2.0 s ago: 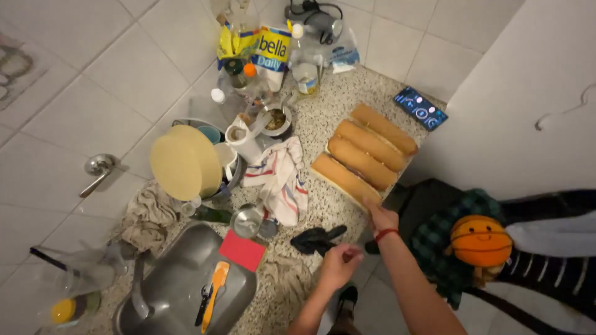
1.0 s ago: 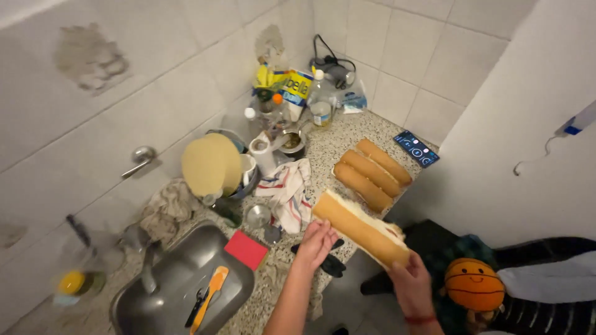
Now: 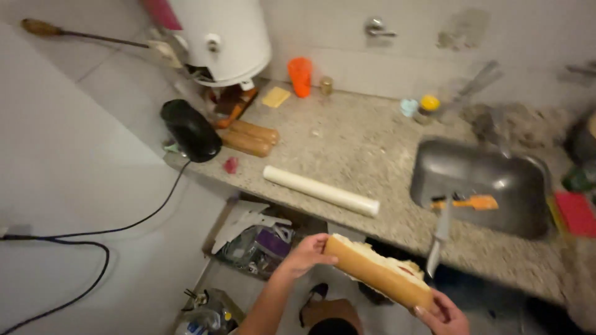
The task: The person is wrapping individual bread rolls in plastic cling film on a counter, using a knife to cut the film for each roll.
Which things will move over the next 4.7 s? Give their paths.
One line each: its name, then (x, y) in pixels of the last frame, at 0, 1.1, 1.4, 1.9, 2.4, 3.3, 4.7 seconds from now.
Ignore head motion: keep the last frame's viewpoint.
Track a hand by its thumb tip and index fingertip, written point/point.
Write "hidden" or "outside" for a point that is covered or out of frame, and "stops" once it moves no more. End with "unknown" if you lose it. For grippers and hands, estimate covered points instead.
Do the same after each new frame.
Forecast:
long filled bread roll: (380, 272) (330, 151) (332, 151) (332, 151) (332, 151) (336, 154) (330, 161)
left hand: (338, 259)/(340, 242) (314, 144)/(306, 146) (308, 122)/(305, 116) (306, 129)/(308, 127) (302, 130)/(303, 131) (322, 155)/(325, 151) (318, 162)/(323, 154)
right hand: (416, 308)/(425, 290) (359, 160)/(364, 164) (384, 157)/(390, 151) (387, 156)/(390, 155) (380, 161)/(381, 162) (347, 161)/(348, 151) (333, 178)/(346, 160)

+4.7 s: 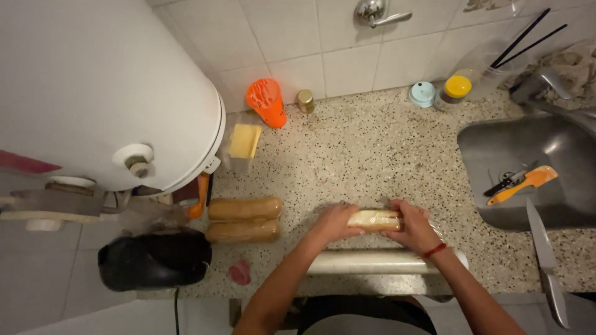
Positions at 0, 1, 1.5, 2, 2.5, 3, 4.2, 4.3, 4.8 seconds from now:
large steel knife: (546, 262) (546, 262) (546, 262) (542, 253) (421, 254) (327, 257) (494, 260) (500, 262) (498, 242)
left hand: (363, 234)/(359, 214) (349, 237)/(360, 228) (366, 251)/(367, 244) (368, 286)/(373, 259) (349, 284)/(353, 258) (313, 298)/(313, 265) (308, 290)/(316, 262) (308, 290)/(316, 262) (343, 240)/(338, 238)
right hand: (384, 239)/(389, 208) (399, 242)/(391, 231) (405, 265)/(399, 253) (532, 267)/(560, 268) (449, 283)/(439, 265) (366, 260)/(352, 256) (518, 273)/(513, 270) (532, 281)/(521, 269) (500, 264)/(506, 251)

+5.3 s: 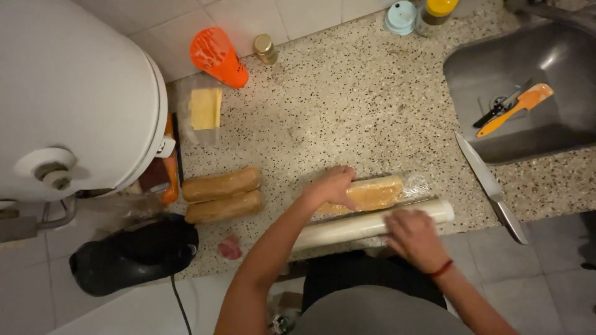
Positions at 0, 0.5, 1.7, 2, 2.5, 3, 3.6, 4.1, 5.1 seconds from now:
long filled bread roll: (361, 195) (357, 183) (357, 151) (357, 149) (356, 151) (354, 156) (352, 152) (354, 153) (330, 168)
roll of cling film: (368, 225) (367, 227) (361, 214) stops
left hand: (356, 215)/(350, 186) (358, 191)/(357, 185) (357, 166)/(358, 141) (363, 165)/(349, 137) (307, 141)/(306, 157) (288, 151)/(285, 153) (322, 155)/(305, 152) (325, 177)/(311, 150) (330, 189)/(338, 154)
right hand: (383, 235)/(383, 216) (386, 232)/(372, 219) (371, 180)/(374, 160) (375, 179)/(383, 163) (399, 124)/(405, 136) (419, 129)/(425, 122) (383, 142)/(395, 138) (379, 146)/(388, 132) (358, 145)/(350, 150)

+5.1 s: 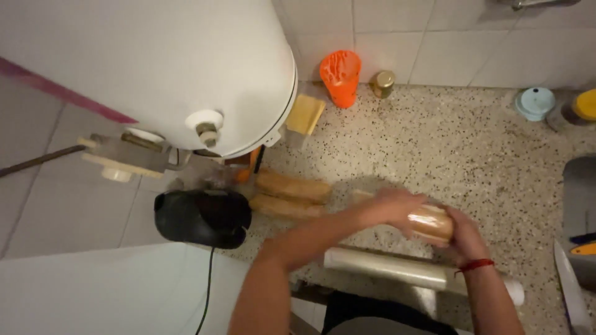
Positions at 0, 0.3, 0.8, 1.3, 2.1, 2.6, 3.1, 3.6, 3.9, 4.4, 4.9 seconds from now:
long filled bread roll: (410, 217) (323, 159) (306, 162) stops
roll of cling film: (421, 274) (421, 274) (415, 281) (420, 301) (429, 288) (421, 286) (416, 286) (423, 292) (419, 293) (422, 288) (426, 284)
left hand: (409, 238)/(428, 209) (346, 166)/(342, 157) (333, 221)/(331, 215) (340, 288)/(336, 268) (364, 270)/(352, 243) (487, 316)/(485, 302) (475, 305)/(478, 295) (490, 301)/(488, 291) (484, 313)/(474, 286) (405, 274)/(404, 266) (395, 265)/(397, 265)
right hand: (447, 207)/(435, 208) (461, 238)/(455, 232) (496, 286)/(526, 286) (502, 334)/(514, 307) (512, 322)/(532, 308) (507, 322)/(534, 309) (508, 324)/(535, 310) (491, 308)/(499, 292) (489, 293)/(490, 291) (492, 283)/(493, 282) (490, 276)/(494, 275)

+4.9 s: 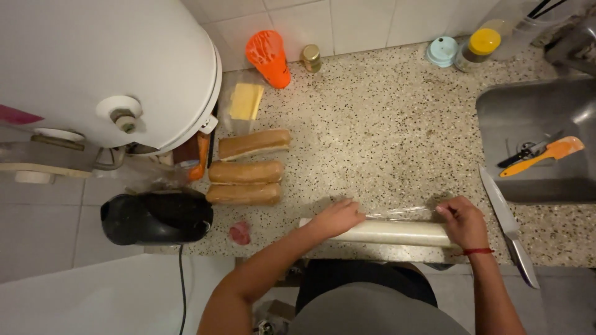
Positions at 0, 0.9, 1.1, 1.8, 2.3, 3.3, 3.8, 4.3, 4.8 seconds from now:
roll of cling film: (386, 232) (385, 227) (386, 225) (381, 232) (378, 209) (380, 171) (386, 173) (381, 223) (383, 248)
left hand: (353, 218)/(354, 218) (337, 216)/(331, 220) (328, 219)/(329, 215) (308, 206)/(316, 209) (307, 185)/(309, 182) (306, 134)/(306, 129) (338, 149)/(355, 138) (340, 148)/(358, 137) (345, 152)/(360, 138)
right hand: (436, 208)/(439, 207) (437, 207)/(439, 206) (438, 206)/(439, 208) (441, 214)/(442, 215) (436, 176)/(441, 180) (451, 118)/(456, 120) (357, 176)/(359, 159) (355, 228)/(357, 208) (382, 251)/(365, 245)

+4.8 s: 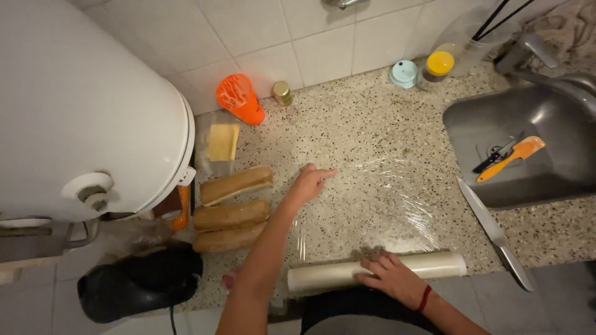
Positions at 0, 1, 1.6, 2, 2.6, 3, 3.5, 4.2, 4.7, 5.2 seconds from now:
long filled bread roll: hidden hidden outside outside outside outside outside outside outside (558, 305)
roll of cling film: (376, 271) (368, 237) stops
left hand: (324, 184)/(336, 168) (342, 227)/(341, 207) (395, 254)/(386, 233) (543, 281)/(538, 246) outside outside outside outside outside (525, 315)/(492, 291)
right hand: (375, 278)/(357, 275) (430, 291)/(439, 276) outside outside outside outside outside outside outside (581, 303)/(565, 277)

